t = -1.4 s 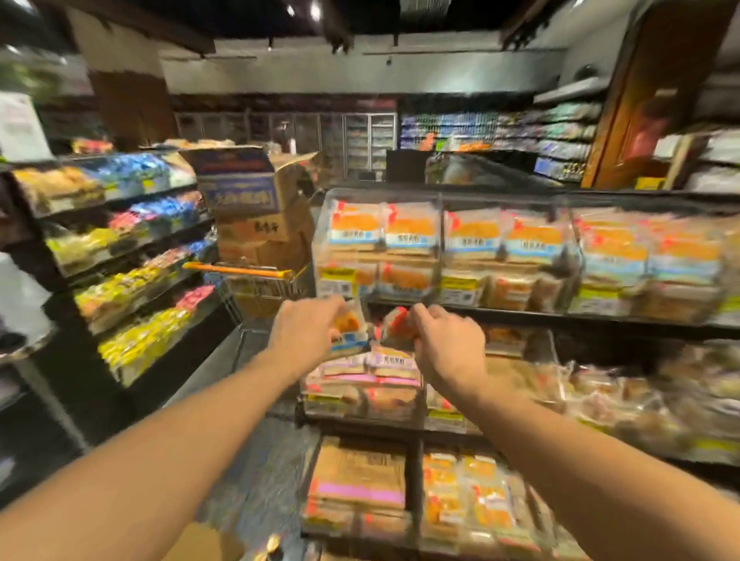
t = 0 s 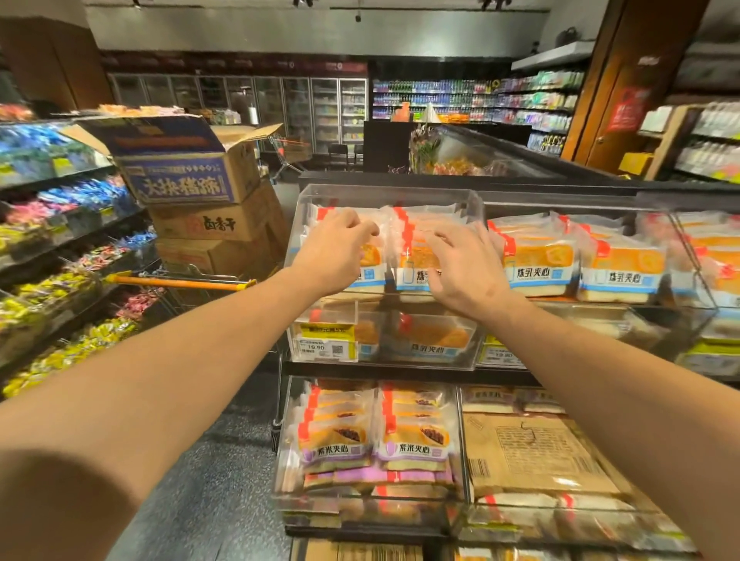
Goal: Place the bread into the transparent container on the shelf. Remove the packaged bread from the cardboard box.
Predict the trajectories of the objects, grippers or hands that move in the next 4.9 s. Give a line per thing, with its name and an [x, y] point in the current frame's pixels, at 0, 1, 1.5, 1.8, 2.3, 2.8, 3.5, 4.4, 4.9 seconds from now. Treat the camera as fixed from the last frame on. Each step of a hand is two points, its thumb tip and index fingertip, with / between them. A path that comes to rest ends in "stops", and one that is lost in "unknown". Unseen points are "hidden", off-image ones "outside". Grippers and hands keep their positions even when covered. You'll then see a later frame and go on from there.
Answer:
blue-label packaged bread: [423, 260] hidden hidden hidden hidden hidden [438, 264] stops
blue-label packaged bread: outside outside outside outside outside outside outside [572, 244] [539, 281]
blue-label packaged bread: outside outside outside outside outside outside outside [680, 252] [624, 283]
left hand: [361, 251]/[373, 229] outside outside outside outside outside outside [569, 236]/[567, 217] [553, 282]/[543, 254]
right hand: [431, 269]/[427, 238] outside outside outside outside outside outside [721, 250]/[707, 222] [635, 284]/[608, 260]

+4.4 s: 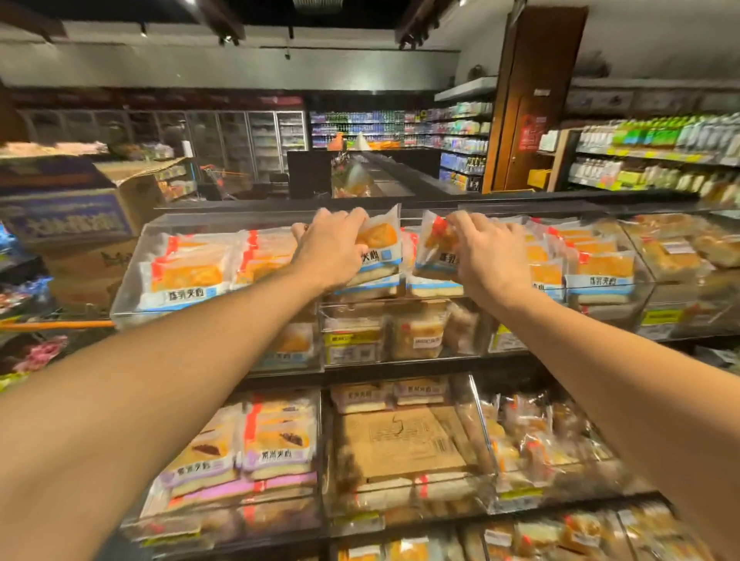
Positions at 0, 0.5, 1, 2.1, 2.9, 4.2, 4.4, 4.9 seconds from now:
blue-label packaged bread: [372, 250] [370, 284] [365, 292] stops
blue-label packaged bread: [442, 249] [430, 279] [442, 289] stops
purple-label packaged bread: hidden hidden hidden hidden hidden outside outside [367, 437]
purple-label packaged bread: hidden hidden hidden hidden hidden outside outside [424, 428]
left hand: [364, 243]/[362, 228] [375, 284]/[370, 260] [269, 419]/[253, 390] unknown
right hand: [471, 245]/[458, 224] [441, 279]/[426, 261] [323, 395]/[309, 368] unknown

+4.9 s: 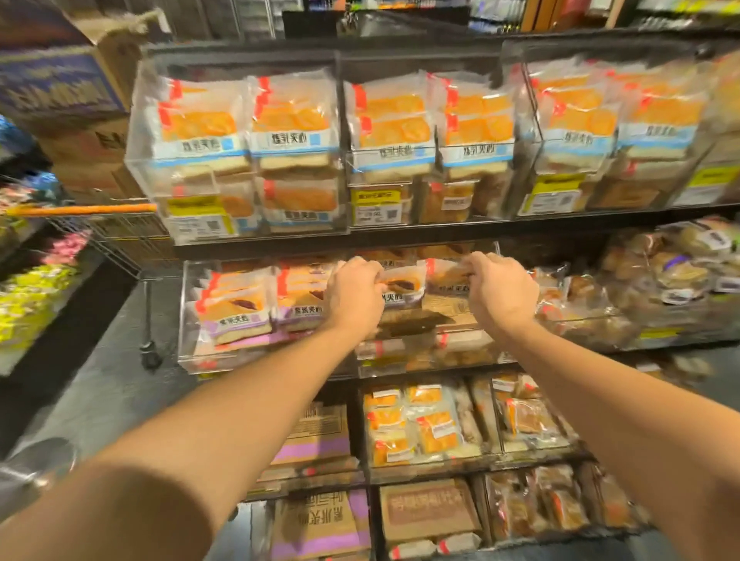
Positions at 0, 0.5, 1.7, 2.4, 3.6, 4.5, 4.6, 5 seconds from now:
purple-label packaged bread: [395, 288] [391, 277] [385, 268] stops
purple-label packaged bread: [452, 278] [438, 272] [446, 261] stops
left hand: [382, 280]/[382, 277] [380, 273]/[378, 263] [386, 304]/[380, 291] outside outside outside outside outside
right hand: [481, 270]/[469, 260] [468, 269]/[461, 256] [411, 303]/[409, 282] outside outside outside outside outside

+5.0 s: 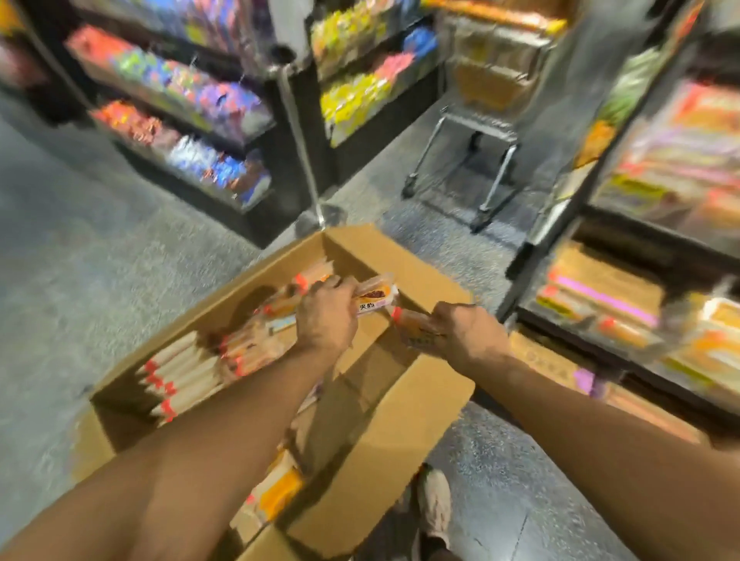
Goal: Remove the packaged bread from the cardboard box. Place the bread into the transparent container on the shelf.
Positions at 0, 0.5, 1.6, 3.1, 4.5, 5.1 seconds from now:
purple-label packaged bread: [372, 295] outside outside outside hidden hidden
purple-label packaged bread: [416, 329] outside outside outside hidden hidden
left hand: [354, 301]/[355, 291] outside outside outside [480, 415]/[448, 386] [276, 417]/[261, 405]
right hand: [433, 336]/[438, 326] outside outside outside [525, 423]/[514, 383] [311, 406]/[306, 377]

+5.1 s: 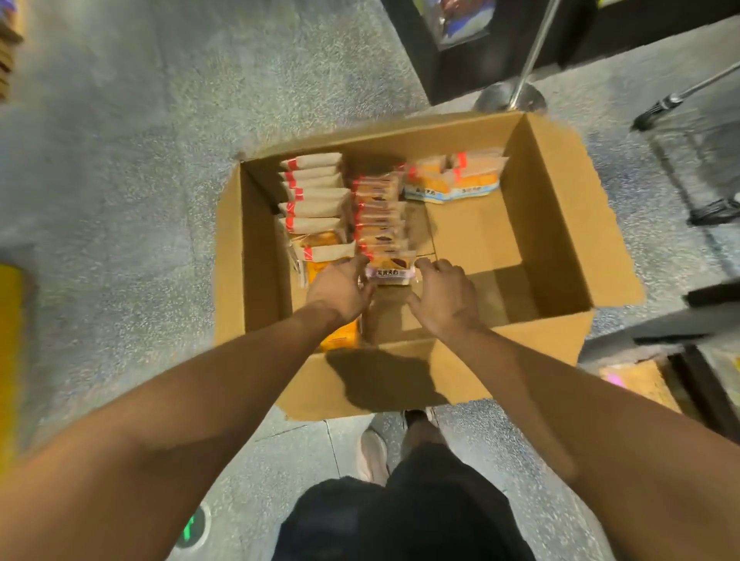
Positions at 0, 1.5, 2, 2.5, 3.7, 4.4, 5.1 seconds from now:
purple-label packaged bread: [384, 248] [409, 253] [477, 253] outside hidden outside outside
purple-label packaged bread: [390, 268] [409, 278] [481, 290] outside hidden hidden hidden
left hand: [374, 282]/[367, 262] [393, 252]/[397, 247] [451, 248]/[463, 241] outside unknown
right hand: [409, 295]/[419, 265] [421, 292]/[419, 283] [489, 312]/[501, 296] outside unknown

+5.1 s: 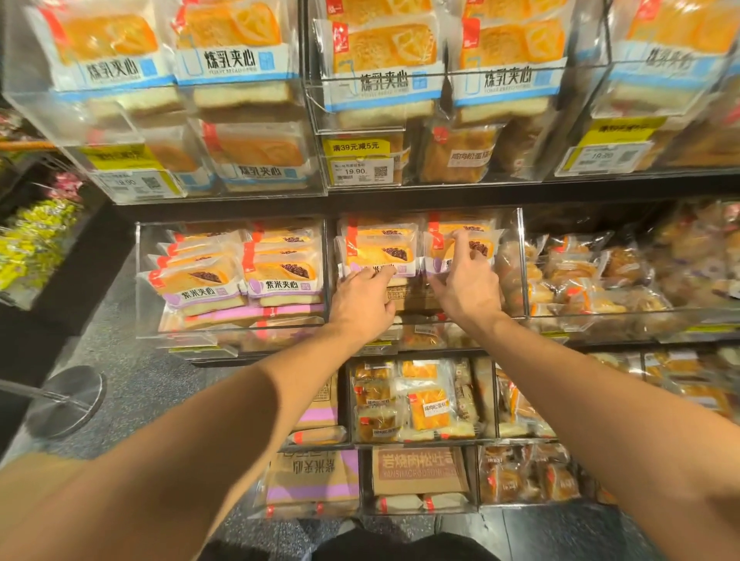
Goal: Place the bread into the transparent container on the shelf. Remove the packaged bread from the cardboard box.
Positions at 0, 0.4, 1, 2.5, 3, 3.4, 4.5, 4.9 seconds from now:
purple-label packaged bread: hidden hidden hidden outside outside outside [257, 469] [359, 314]
purple-label packaged bread: hidden hidden hidden outside outside outside [347, 508] [443, 332]
left hand: [395, 296]/[391, 263] [387, 323]/[381, 292] outside outside outside outside [237, 483]/[242, 459] [340, 325]/[344, 305]
right hand: [433, 273]/[453, 240] [402, 321]/[422, 278] outside/[249, 534] outside outside outside [388, 524]/[371, 485] [505, 348]/[480, 317]

